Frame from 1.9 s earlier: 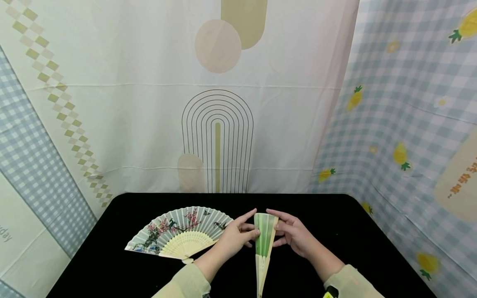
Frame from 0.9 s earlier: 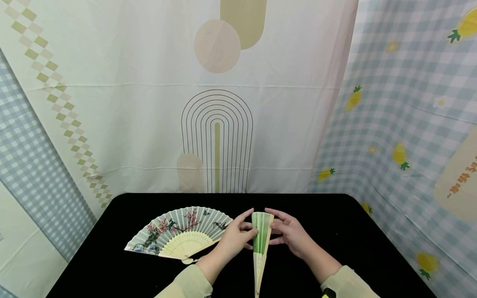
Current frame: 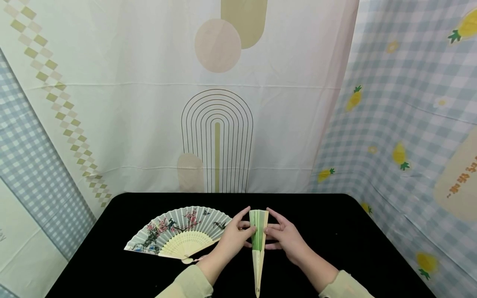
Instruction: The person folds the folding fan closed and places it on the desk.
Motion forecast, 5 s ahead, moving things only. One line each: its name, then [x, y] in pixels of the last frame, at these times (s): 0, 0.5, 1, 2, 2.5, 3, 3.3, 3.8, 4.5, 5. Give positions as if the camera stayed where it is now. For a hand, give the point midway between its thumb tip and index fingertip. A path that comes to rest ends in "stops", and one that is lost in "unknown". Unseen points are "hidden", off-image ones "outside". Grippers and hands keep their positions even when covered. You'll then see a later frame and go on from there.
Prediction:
green folding fan: [259, 248] [260, 247] [259, 247] [259, 247] [260, 248] [261, 247] [259, 243] [256, 238] stops
left hand: [255, 215] [256, 218] [255, 217] [255, 218] [257, 217] [257, 217] [253, 214] [247, 209] stops
right hand: [267, 218] [268, 218] [268, 218] [266, 220] [265, 221] [265, 222] [263, 224] [260, 232] [262, 244] [263, 243]

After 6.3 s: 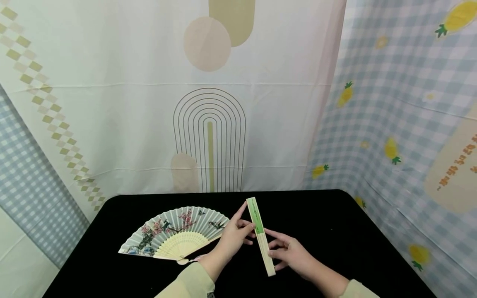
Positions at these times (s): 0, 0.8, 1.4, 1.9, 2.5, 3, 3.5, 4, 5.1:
green folding fan: [261, 235] [268, 236] [269, 239] stops
left hand: [253, 211] [259, 216] [260, 222] stops

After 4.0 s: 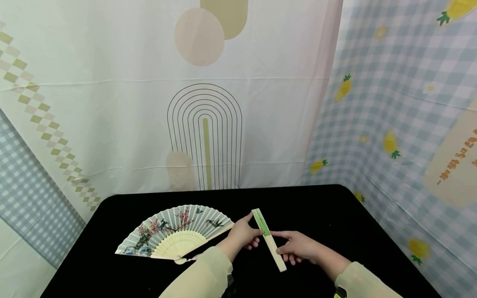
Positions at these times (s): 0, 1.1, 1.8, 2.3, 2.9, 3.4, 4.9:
green folding fan: [268, 237] [268, 237] [259, 214] stops
left hand: [259, 221] [256, 221] [251, 220] [241, 217] [230, 219] [216, 221] [184, 231]
right hand: [274, 241] [275, 238] [272, 227] [264, 223] [254, 223] [249, 223] [236, 228]

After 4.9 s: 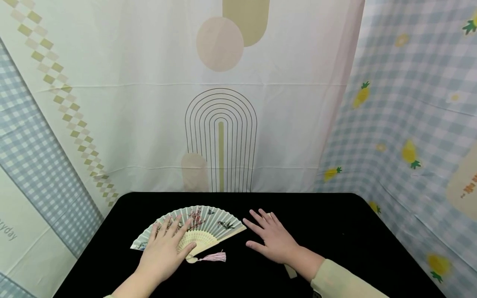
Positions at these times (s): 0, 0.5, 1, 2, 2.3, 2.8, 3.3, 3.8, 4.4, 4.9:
left hand: [196, 231] [186, 231] [176, 231] unknown
right hand: [247, 230] [246, 230] [244, 228] [237, 224] unknown

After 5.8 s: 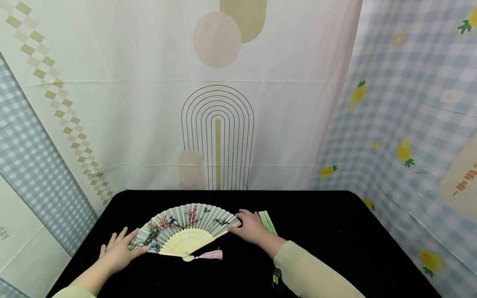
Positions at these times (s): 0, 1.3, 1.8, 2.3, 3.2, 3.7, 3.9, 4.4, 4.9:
right hand: [234, 221] [234, 210] [235, 209] [235, 208] [236, 209] [237, 208] [237, 208] [237, 210] [240, 211]

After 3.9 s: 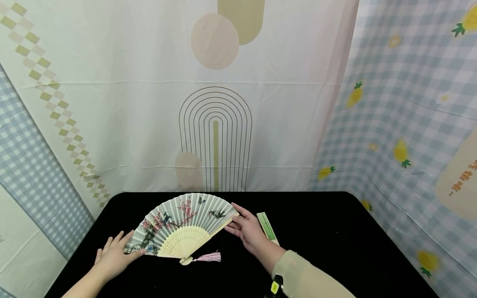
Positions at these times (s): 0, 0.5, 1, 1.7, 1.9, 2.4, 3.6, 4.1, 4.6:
floral folding fan with pink tassel: [181, 226] [182, 225] [184, 225] [192, 222] [195, 221] [201, 220] [212, 220] stops
right hand: [234, 209] [235, 211] [238, 212] [247, 210] [250, 210] [256, 210] [267, 211] stops

